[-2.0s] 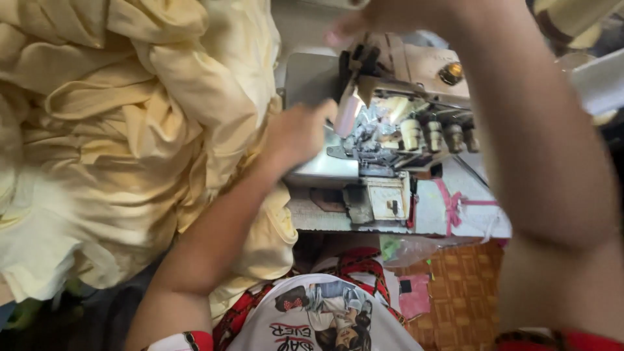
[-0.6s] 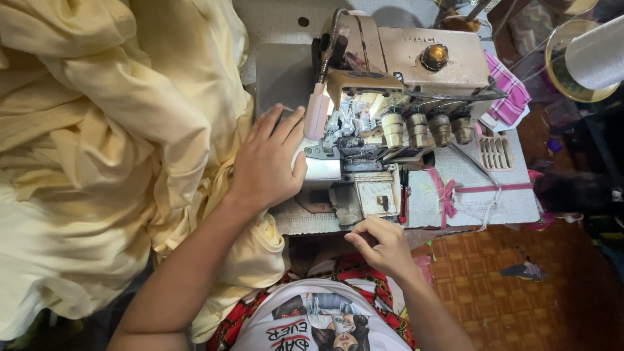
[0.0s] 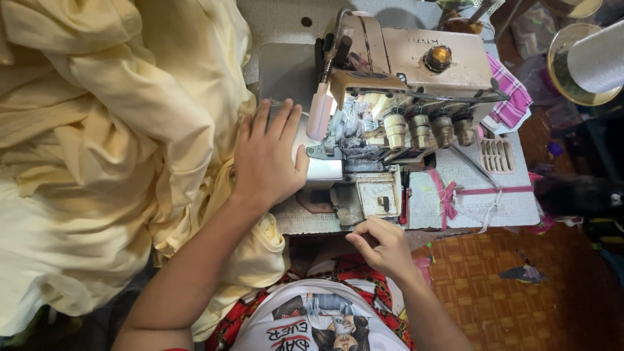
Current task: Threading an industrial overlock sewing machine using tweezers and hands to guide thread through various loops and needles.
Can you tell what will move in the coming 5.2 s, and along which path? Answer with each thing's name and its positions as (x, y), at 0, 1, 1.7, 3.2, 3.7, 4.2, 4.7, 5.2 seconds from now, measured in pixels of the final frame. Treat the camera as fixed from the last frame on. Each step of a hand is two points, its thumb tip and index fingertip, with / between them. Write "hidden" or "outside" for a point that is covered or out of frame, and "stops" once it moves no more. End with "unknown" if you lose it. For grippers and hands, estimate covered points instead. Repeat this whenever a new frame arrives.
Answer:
white thread cone: (597, 60) (597, 60) (597, 60) outside outside outside outside outside
left hand: (301, 150)/(298, 109) (299, 151)/(278, 110) (302, 146)/(304, 123) stops
right hand: (348, 234)/(352, 237) (356, 224)/(365, 218) (348, 231)/(367, 222) outside (594, 21)/outside (605, 49)/outside (476, 106)/(471, 106) (466, 104)/(459, 100)

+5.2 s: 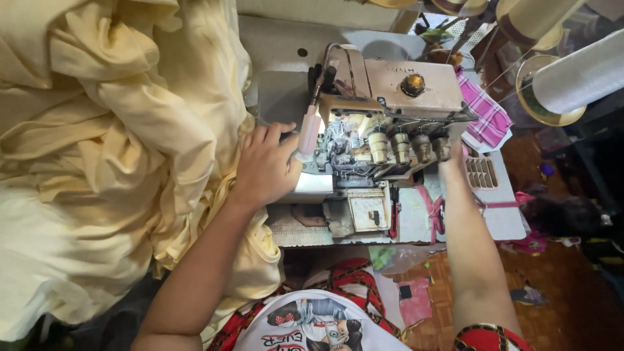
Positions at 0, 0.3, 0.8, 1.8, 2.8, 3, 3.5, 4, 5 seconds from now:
black presser foot arm: hidden hidden hidden (285, 88) (270, 100) stops
left hand: (291, 162)/(299, 144) (293, 161)/(300, 143) (324, 161)/(301, 135) (251, 121)/(258, 100) (297, 152)/(298, 158) (292, 150)/(296, 153) (298, 150)/(288, 158) (279, 150)/(272, 152) (262, 336)/(258, 336)
right hand: (449, 128)/(443, 124) (455, 137)/(445, 132) (329, 61)/(358, 42) unknown

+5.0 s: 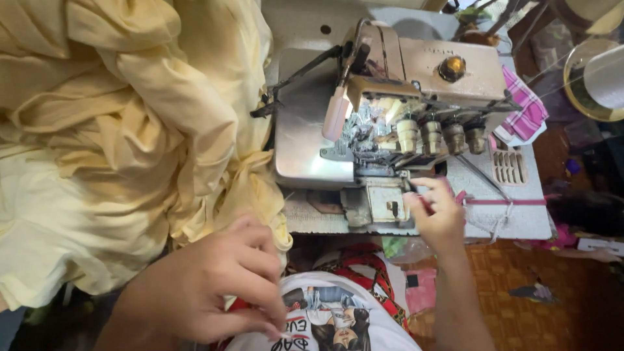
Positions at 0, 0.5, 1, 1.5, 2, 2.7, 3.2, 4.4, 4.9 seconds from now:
metal tweezers with string: (484, 178) (484, 178) (536, 188) (390, 204) (365, 181) (359, 173) (335, 208) (403, 196) (391, 193)
left hand: (286, 325)/(281, 324) (230, 305)/(221, 303) (211, 261)/(233, 239) (319, 128)/(316, 128) (325, 122)/(318, 127) (324, 123)/(319, 128) (328, 134)/(326, 132) (328, 137)/(324, 125) (302, 128)/(306, 133)
right hand: (407, 196)/(409, 185) (446, 198)/(448, 190) (529, 199)/(535, 193) (403, 224)/(396, 214) (359, 185)/(366, 194) (349, 167)/(356, 179) (336, 228)/(336, 222) (403, 218)/(395, 208) (401, 219)/(395, 206)

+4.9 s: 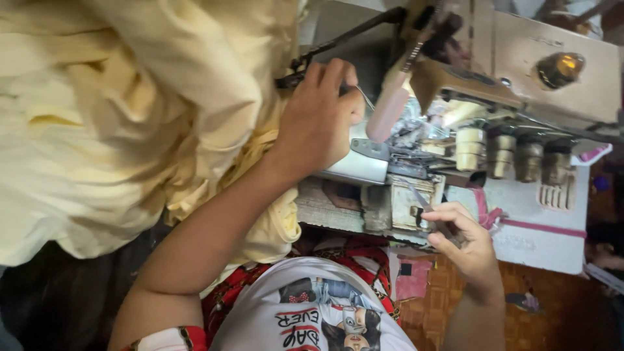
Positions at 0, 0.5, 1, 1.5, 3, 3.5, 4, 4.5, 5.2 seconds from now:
metal tweezers with string: (429, 209) (428, 185) (429, 175) (420, 164) (407, 154) (415, 158) (424, 174) (457, 210) (419, 222)
left hand: (339, 113)/(343, 120) (346, 118)/(335, 128) (362, 107)/(358, 115) (356, 124)/(351, 129) (363, 132)/(354, 138) (363, 127)/(356, 135) (369, 134)/(364, 128) (343, 121)/(349, 110) (354, 149)/(358, 145)
right hand: (429, 235)/(425, 219) (427, 196)/(423, 190) (426, 178)/(425, 177) (423, 170)/(421, 170) (406, 159)/(409, 151) (420, 169)/(422, 162) (429, 187)/(432, 184) (459, 216)/(460, 216) (423, 191)/(417, 170)

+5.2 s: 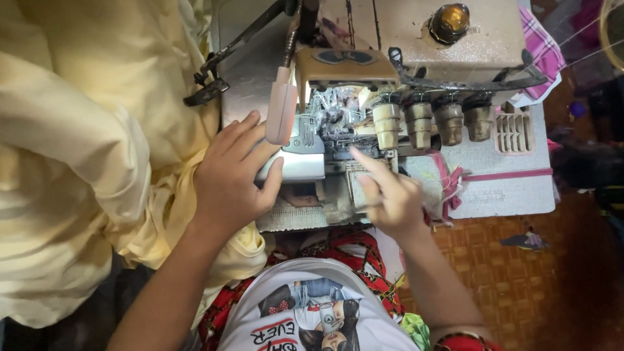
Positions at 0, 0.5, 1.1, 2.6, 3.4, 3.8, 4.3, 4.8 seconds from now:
metal tweezers with string: (369, 207) (345, 174) (346, 176) (351, 195) (389, 206) (356, 241) (367, 184) (331, 158)
left hand: (276, 154)/(278, 148) (274, 153)/(274, 143) (272, 151)/(275, 141) (276, 152)/(293, 131) (277, 150)/(296, 128) (336, 190)/(335, 193) (326, 191)/(324, 193) (327, 190)/(320, 195)
right hand: (365, 175)/(355, 155) (338, 149)/(328, 123) (342, 151)/(335, 126) (337, 173)/(353, 175) (367, 187)/(366, 194) (338, 214)/(340, 215) (351, 163)/(353, 166) (334, 127)/(334, 127)

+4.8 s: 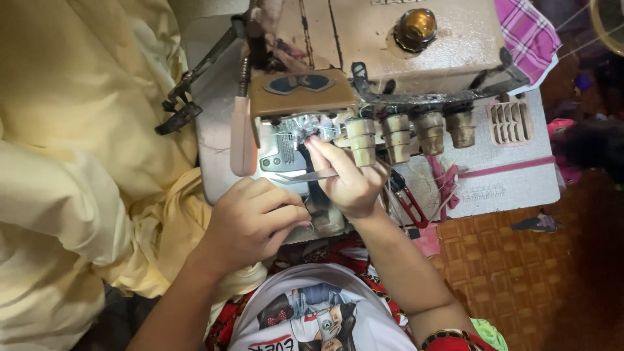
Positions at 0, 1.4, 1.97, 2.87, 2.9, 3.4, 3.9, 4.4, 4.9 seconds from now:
right hand: (313, 144)/(313, 144) (312, 140)/(313, 143) (305, 149)/(325, 167) (306, 143)/(317, 160) (306, 143)/(317, 158) (303, 143)/(305, 142) stops

